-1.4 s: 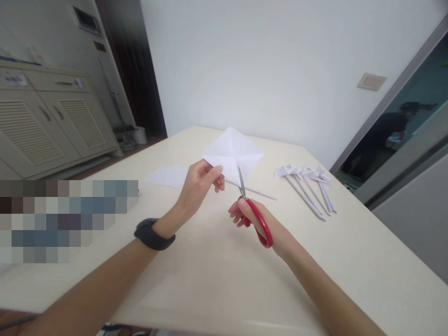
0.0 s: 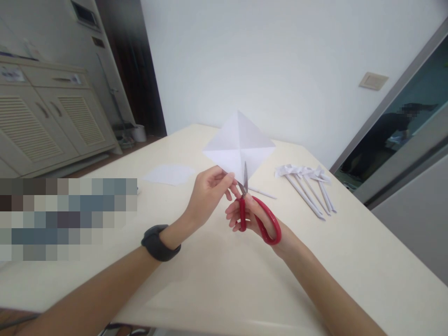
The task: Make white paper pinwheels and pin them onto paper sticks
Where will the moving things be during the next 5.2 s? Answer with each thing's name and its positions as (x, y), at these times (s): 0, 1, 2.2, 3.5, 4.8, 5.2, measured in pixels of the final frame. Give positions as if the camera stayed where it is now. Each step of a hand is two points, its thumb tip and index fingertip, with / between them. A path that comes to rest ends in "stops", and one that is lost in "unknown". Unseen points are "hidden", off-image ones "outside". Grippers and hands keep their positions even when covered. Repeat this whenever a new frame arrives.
creased white paper square: (240, 148) (240, 148) (240, 151) (243, 153) (246, 158) (247, 159)
left hand: (236, 174)/(234, 186) (236, 175)/(234, 186) (234, 176)/(231, 188) (235, 179)/(231, 193) (238, 183)/(234, 199) (238, 184)/(235, 198)
right hand: (247, 195)/(231, 216) (248, 192)/(228, 214) (246, 194)/(230, 220) (244, 195)/(239, 223) (247, 194)/(238, 216) (243, 197)/(236, 221)

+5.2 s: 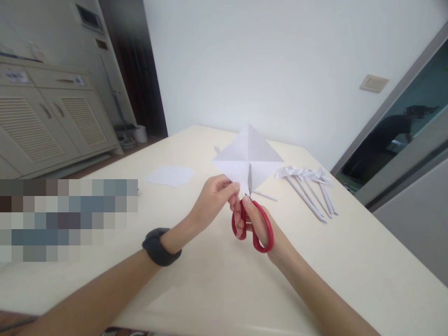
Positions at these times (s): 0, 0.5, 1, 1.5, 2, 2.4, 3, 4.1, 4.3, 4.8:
creased white paper square: (249, 161) (241, 162) (241, 164) (242, 164) (243, 166) (242, 165) (246, 167) (249, 170) (244, 171) (245, 173)
left hand: (239, 186)/(236, 201) (240, 182)/(234, 209) (241, 183)/(233, 208) (241, 185)/(233, 208) (241, 185)/(232, 209) (241, 184)/(236, 210) (244, 189)/(237, 212) (247, 189)/(237, 210) (242, 182)/(235, 197) (242, 185)/(238, 200)

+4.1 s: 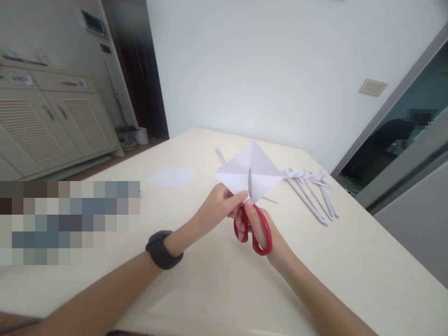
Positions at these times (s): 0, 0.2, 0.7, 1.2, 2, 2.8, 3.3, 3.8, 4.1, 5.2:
creased white paper square: (250, 173) (245, 174) (246, 176) (246, 178) (246, 177) (229, 164) (249, 186) (257, 181) (259, 180) (229, 152)
red-handled scissors: (251, 210) (249, 211) (250, 211) (250, 211) (250, 211) (264, 200) (282, 186) (287, 189) (286, 191) (259, 200)
left hand: (248, 192)/(238, 213) (243, 185)/(236, 200) (243, 188)/(240, 203) (244, 189)/(238, 205) (244, 188)/(240, 205) (228, 173)/(230, 167) (244, 189)/(245, 176) (249, 188)/(251, 181) (258, 199)/(261, 200) (233, 175)/(233, 189)
right hand: (246, 202)/(241, 228) (242, 206)/(239, 231) (243, 204)/(233, 229) (244, 205)/(232, 228) (242, 205)/(234, 226) (260, 193)/(252, 205) (273, 184)/(272, 193) (275, 187)/(272, 186) (274, 187)/(268, 187) (266, 190)/(244, 208)

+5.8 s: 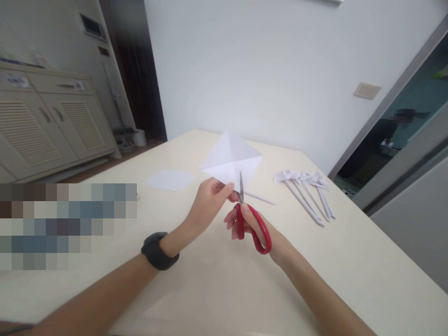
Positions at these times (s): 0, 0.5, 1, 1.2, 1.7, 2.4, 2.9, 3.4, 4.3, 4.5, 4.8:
creased white paper square: (232, 161) (232, 162) (234, 164) (235, 164) (236, 164) (237, 165) (238, 166) (240, 167) (241, 168) (237, 167) (236, 169)
left hand: (233, 184)/(235, 197) (233, 185)/(236, 200) (235, 187)/(237, 202) (235, 187)/(237, 202) (235, 187)/(237, 202) (236, 188)/(237, 202) (236, 188)/(237, 202) (237, 191)/(238, 205) (240, 192)/(239, 207) (239, 192)/(239, 207) (235, 187)/(235, 200)

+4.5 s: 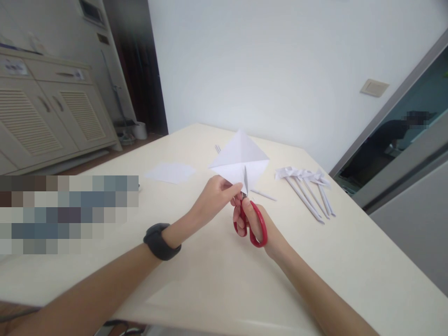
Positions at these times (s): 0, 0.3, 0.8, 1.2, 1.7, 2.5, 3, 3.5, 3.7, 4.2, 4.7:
creased white paper square: (241, 161) (239, 163) (242, 166) (243, 166) (242, 166) (248, 170) (243, 171) (241, 172) (244, 175) (243, 175) (249, 179)
left hand: (242, 186)/(241, 202) (238, 181)/(238, 194) (241, 185)/(240, 197) (241, 185)/(240, 198) (242, 184)/(242, 196) (243, 189)/(242, 204) (239, 180)/(236, 190) (238, 180)/(233, 193) (240, 182)/(237, 193) (241, 183)/(239, 194) (243, 186)/(242, 203)

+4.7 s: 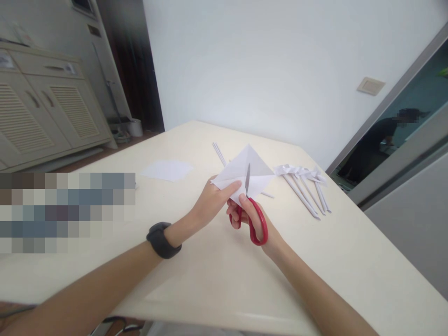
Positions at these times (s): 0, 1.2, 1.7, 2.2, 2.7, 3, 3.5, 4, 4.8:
creased white paper square: (246, 175) (240, 188) (249, 176) (253, 171) (249, 171) (246, 172) (244, 169) (227, 147) (233, 153)
red-handled scissors: (247, 203) (272, 189) (276, 185) (274, 188) (270, 190) (269, 190) (272, 189) (258, 195) (248, 200)
left hand: (241, 183)/(240, 200) (238, 187)/(240, 177) (248, 192)/(250, 191) (248, 187)/(247, 198) (249, 191)/(246, 196) (248, 191)/(247, 192) (241, 186)/(241, 187) (232, 171)/(230, 182) (238, 177)/(238, 192)
right hand: (243, 196)/(226, 213) (257, 192)/(259, 197) (261, 189)/(261, 193) (263, 187)/(262, 192) (258, 190)/(258, 196) (256, 191)/(255, 194) (266, 184)/(261, 188) (249, 191)/(247, 200) (244, 197)/(237, 218)

